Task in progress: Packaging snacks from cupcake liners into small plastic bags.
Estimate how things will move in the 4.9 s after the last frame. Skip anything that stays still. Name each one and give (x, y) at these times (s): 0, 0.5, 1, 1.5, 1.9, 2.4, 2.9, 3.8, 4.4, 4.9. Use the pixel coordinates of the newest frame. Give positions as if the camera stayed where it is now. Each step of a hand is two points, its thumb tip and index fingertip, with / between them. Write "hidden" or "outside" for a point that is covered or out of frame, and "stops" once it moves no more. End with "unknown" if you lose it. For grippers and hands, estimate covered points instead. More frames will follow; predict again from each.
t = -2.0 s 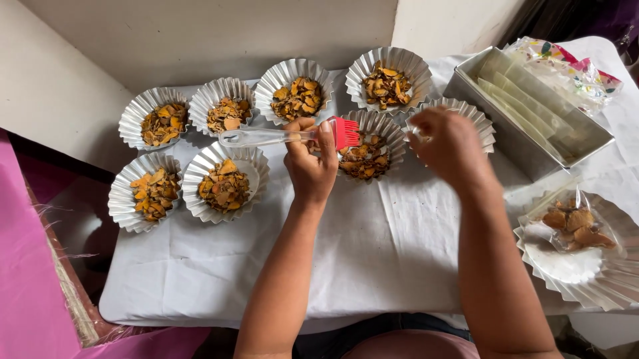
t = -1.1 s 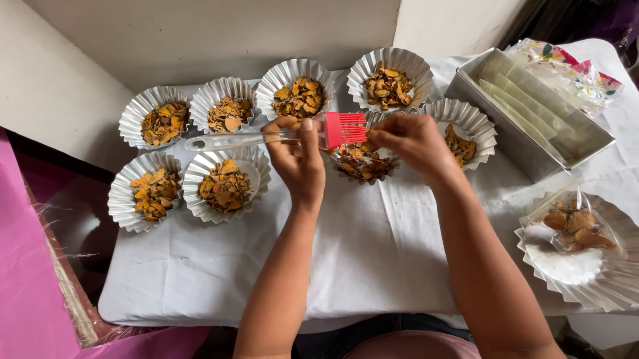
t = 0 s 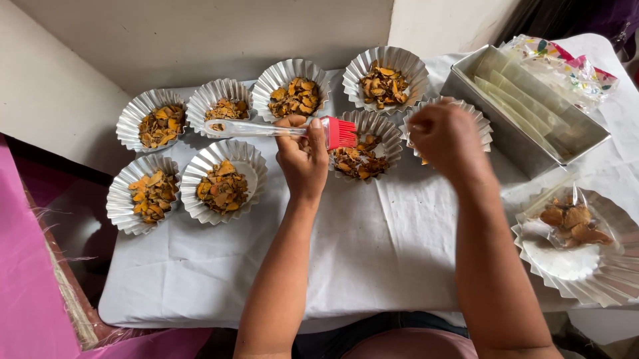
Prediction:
red silicone brush with clear handle: (285, 131) (275, 131) (281, 136) (280, 133) (278, 131) (270, 132) (282, 137) (277, 136) (273, 134) (304, 145)
left hand: (314, 123)/(303, 124) (308, 121)/(297, 121) (313, 124)/(301, 125) (312, 123)/(300, 123) (305, 122)/(295, 121) (298, 120)/(288, 121) (319, 126)/(304, 126) (309, 121)/(296, 121) (306, 123)/(293, 124) (340, 133)/(326, 132)
right hand: (411, 132)/(410, 123) (362, 167)/(366, 167) (363, 121)/(365, 116) (378, 118)/(380, 113) (444, 118)/(443, 110) (360, 171)/(362, 167) (367, 137)/(367, 133) (366, 163)/(354, 146) (360, 148)/(358, 143) (367, 134)/(366, 131)

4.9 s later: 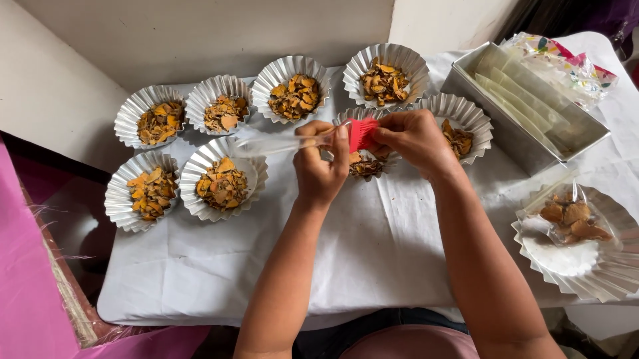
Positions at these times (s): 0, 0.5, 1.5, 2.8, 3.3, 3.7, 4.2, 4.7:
red silicone brush with clear handle: (308, 142) (295, 135) (316, 136) (296, 129) (292, 130) (275, 130) (304, 134) (289, 128)
left hand: (344, 129)/(330, 129) (331, 125)/(317, 123) (345, 129)/(337, 134) (329, 122)/(321, 125) (324, 119)/(317, 123) (310, 116)/(301, 123) (335, 125)/(325, 131) (325, 120)/(315, 127)
right hand: (370, 131)/(370, 129) (453, 131)/(454, 141) (371, 131)/(367, 128) (367, 160)/(369, 156) (363, 157)/(363, 157) (370, 135)/(370, 130) (376, 131)/(372, 125) (454, 134)/(447, 136)

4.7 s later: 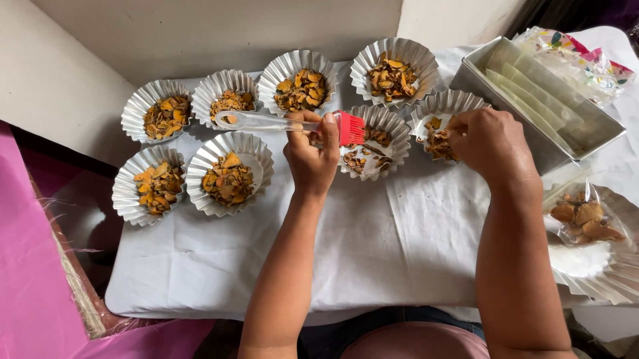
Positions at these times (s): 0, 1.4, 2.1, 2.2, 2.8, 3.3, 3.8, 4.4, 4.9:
red silicone brush with clear handle: (292, 126) (288, 132) (300, 131) (301, 132) (294, 129) (290, 132) (300, 124) (337, 120) (289, 118)
pinch of dried orange chips: hidden hidden hidden hidden (362, 155) (380, 117) (388, 115) (454, 129) hidden
left hand: (328, 117)/(318, 124) (324, 118)/(312, 122) (334, 120)/(322, 123) (337, 121)/(326, 125) (331, 114)/(320, 121) (323, 119)/(313, 126) (332, 118)/(322, 124) (360, 131)/(351, 132) (327, 112)/(322, 116)
right hand: (460, 131)/(452, 133) (370, 135)/(368, 125) (484, 138)/(494, 138) (470, 130)/(471, 109) (368, 159)/(372, 158) (377, 128)/(375, 123) (393, 118)/(390, 112) (462, 121)/(454, 116) (375, 141)/(371, 131)

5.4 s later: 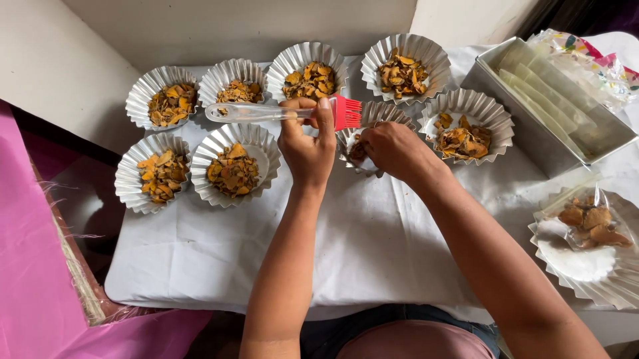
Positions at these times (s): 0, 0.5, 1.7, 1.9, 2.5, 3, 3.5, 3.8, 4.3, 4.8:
red silicone brush with clear handle: (286, 114) (290, 111) (295, 112) (285, 114) (288, 113) (294, 113) (299, 110) (355, 118) (284, 110) (284, 109)
left hand: (324, 101)/(315, 108) (322, 97)/(315, 106) (306, 96)/(299, 106) (302, 96)/(294, 105) (314, 94)/(305, 105) (328, 101)/(320, 109) (331, 103)/(324, 109) (374, 129)/(363, 130) (319, 98)/(312, 105) (320, 97)/(311, 106)
right hand: (368, 150)/(372, 152) (385, 127)/(385, 116) (405, 137)/(407, 119) (362, 163)/(353, 142) (365, 151)/(365, 149) (391, 121)/(386, 111) (476, 143)/(467, 128) (454, 124)/(457, 112) (362, 159)/(364, 143) (359, 151)/(359, 148)

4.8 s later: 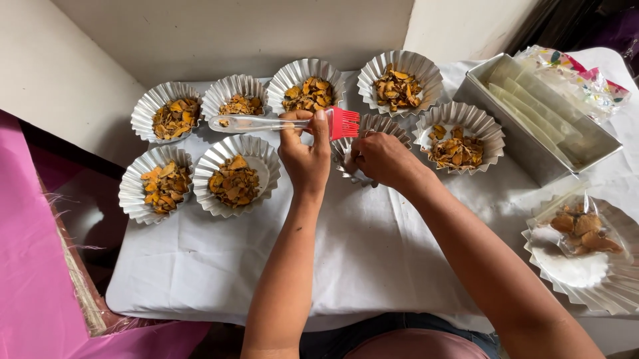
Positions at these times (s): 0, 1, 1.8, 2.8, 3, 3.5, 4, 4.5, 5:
red silicone brush with clear handle: (286, 124) (314, 120) (284, 122) (288, 122) (285, 124) (282, 136) (289, 113) (302, 115) (366, 131)
left hand: (319, 111)/(311, 120) (346, 123)/(338, 123) (318, 113)/(310, 119) (318, 114)/(311, 119) (314, 114)/(307, 118) (312, 120)/(308, 122) (323, 113)/(323, 114) (348, 124)/(341, 128) (383, 143)/(377, 145)
right hand: (358, 162)/(358, 160) (464, 123)/(463, 117) (358, 171)/(364, 171) (428, 117)/(421, 123) (307, 288)/(272, 257) (514, 216)/(571, 205) (444, 159)/(456, 140) (430, 170)/(427, 155) (428, 172)/(422, 160)

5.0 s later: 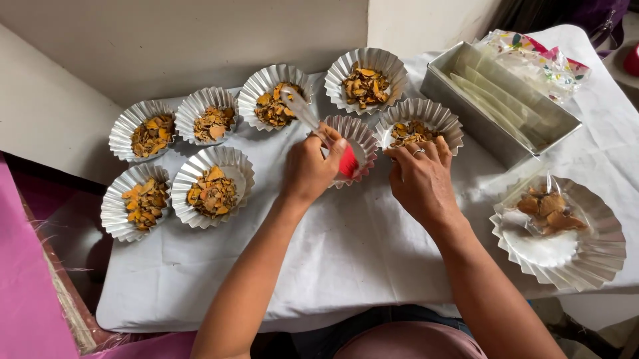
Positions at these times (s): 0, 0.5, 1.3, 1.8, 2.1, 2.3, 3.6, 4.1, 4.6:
red silicone brush with clear handle: (321, 134) (329, 120) (231, 173) (203, 183) (209, 185) (203, 184) stops
fluted metal tin: (342, 151) (342, 151) (342, 151) (342, 151) (342, 151) (342, 151) hidden (624, 182) (624, 182)
left hand: (345, 143)/(340, 145) (345, 125)/(336, 133) (228, 163)/(240, 143) (199, 189)/(207, 155) (198, 192)/(204, 153) (257, 185)/(270, 164) (279, 203)/(287, 194) (294, 206)/(302, 199) (379, 193)/(389, 179)
right hand: (396, 167)/(389, 155) (391, 170)/(378, 156) (380, 173)/(372, 158) (377, 175)/(370, 158) (375, 176)/(370, 159) (355, 195)/(343, 179) unknown

